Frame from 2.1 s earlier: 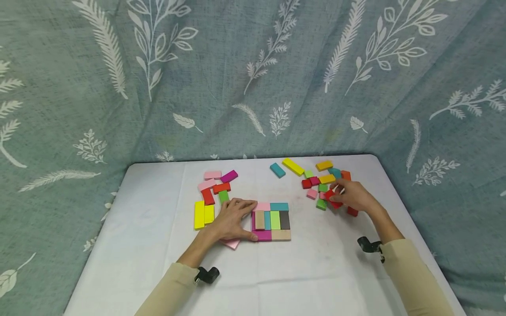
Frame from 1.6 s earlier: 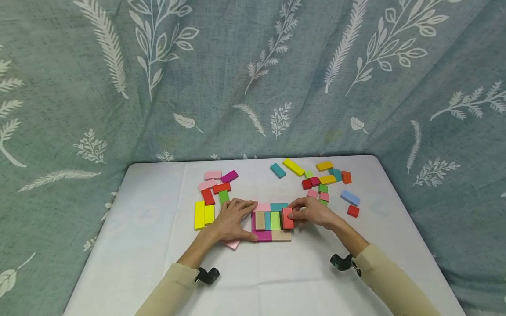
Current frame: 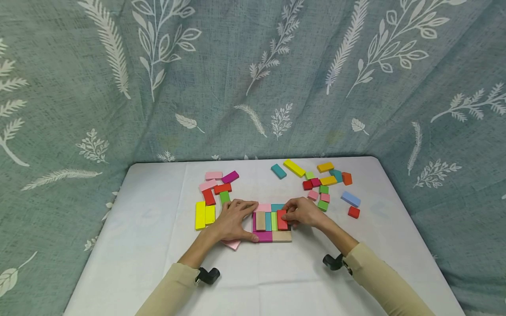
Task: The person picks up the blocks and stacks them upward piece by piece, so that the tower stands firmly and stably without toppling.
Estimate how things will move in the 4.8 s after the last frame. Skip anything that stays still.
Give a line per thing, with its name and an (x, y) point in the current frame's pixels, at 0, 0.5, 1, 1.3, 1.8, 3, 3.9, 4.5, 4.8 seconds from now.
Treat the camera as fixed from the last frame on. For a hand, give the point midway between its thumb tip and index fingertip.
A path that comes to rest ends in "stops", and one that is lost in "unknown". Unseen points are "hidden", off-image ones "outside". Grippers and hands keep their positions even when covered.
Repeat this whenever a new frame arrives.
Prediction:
long yellow block: (294, 168) (294, 168) (294, 168) (294, 168) (294, 168) (281, 184) (272, 213) stops
right hand: (273, 214) (301, 198) (320, 198) (292, 215) (294, 182) (279, 186) (270, 213) stops

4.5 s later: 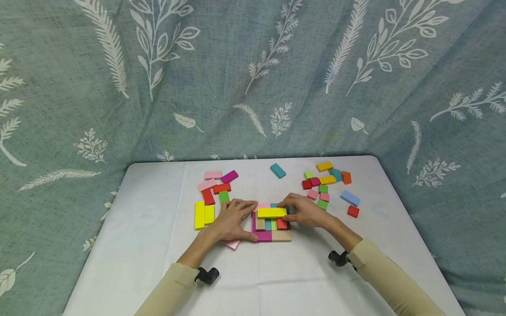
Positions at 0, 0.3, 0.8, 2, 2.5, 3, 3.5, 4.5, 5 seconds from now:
long yellow block: (199, 215) (199, 215) (199, 215) (197, 211) (188, 201) (237, 204) (269, 224) stops
left hand: (249, 219) (249, 219) (249, 219) (188, 212) (172, 205) (218, 205) (251, 223) (253, 227) (254, 227)
right hand: (270, 213) (272, 211) (276, 221) stops

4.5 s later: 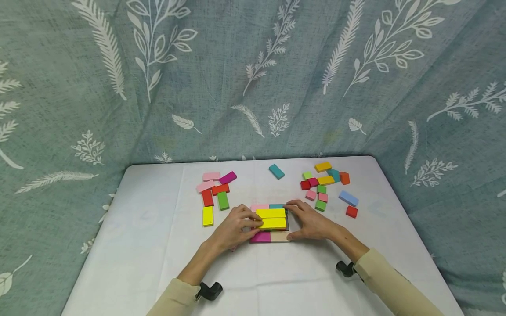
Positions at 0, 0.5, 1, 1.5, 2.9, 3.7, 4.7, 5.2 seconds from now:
light blue block: (349, 198) (349, 198) (349, 198) (349, 198) (345, 199) (281, 215) (275, 216) (276, 217)

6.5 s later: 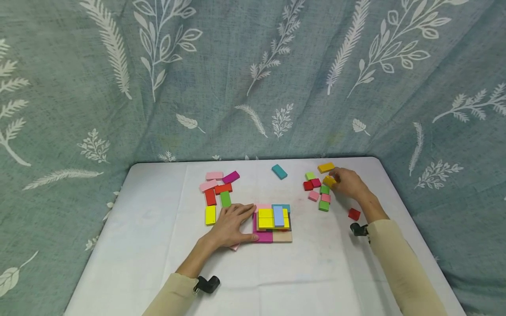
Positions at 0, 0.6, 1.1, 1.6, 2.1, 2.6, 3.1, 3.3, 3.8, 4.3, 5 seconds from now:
golden yellow block: (330, 182) (283, 196) (267, 208) (268, 212) (269, 216) stops
right hand: (320, 180) (273, 191) (258, 201) (258, 205) (259, 208) (258, 208) (284, 188) (301, 181) (311, 181) (297, 178) (272, 175)

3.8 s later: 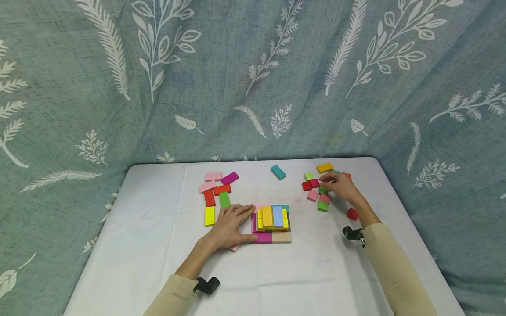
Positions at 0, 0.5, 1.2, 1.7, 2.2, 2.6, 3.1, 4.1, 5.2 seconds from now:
teal block: (278, 172) (278, 172) (278, 173) (276, 178) (274, 209) stops
right hand: (310, 181) (295, 178) (271, 175) (271, 181) (270, 209) (268, 210) (268, 210) (310, 171) (310, 169)

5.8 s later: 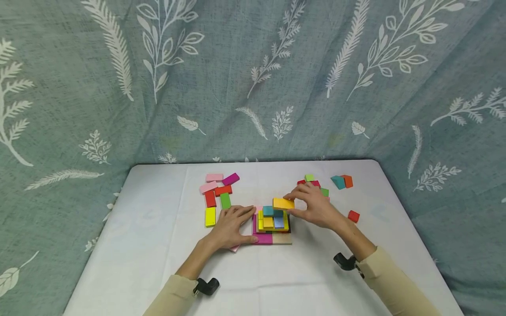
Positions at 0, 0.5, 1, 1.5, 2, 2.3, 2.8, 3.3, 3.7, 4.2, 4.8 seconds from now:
golden yellow block: (284, 204) (276, 224) (275, 221) stops
left hand: (248, 223) (248, 223) (247, 222) (248, 222) (248, 223) (248, 222) (248, 222) (248, 223) (247, 222) (224, 202) (217, 198)
right hand: (277, 205) (269, 225) (268, 224) (268, 223) (268, 223) (268, 222) (277, 216) (277, 224) unknown

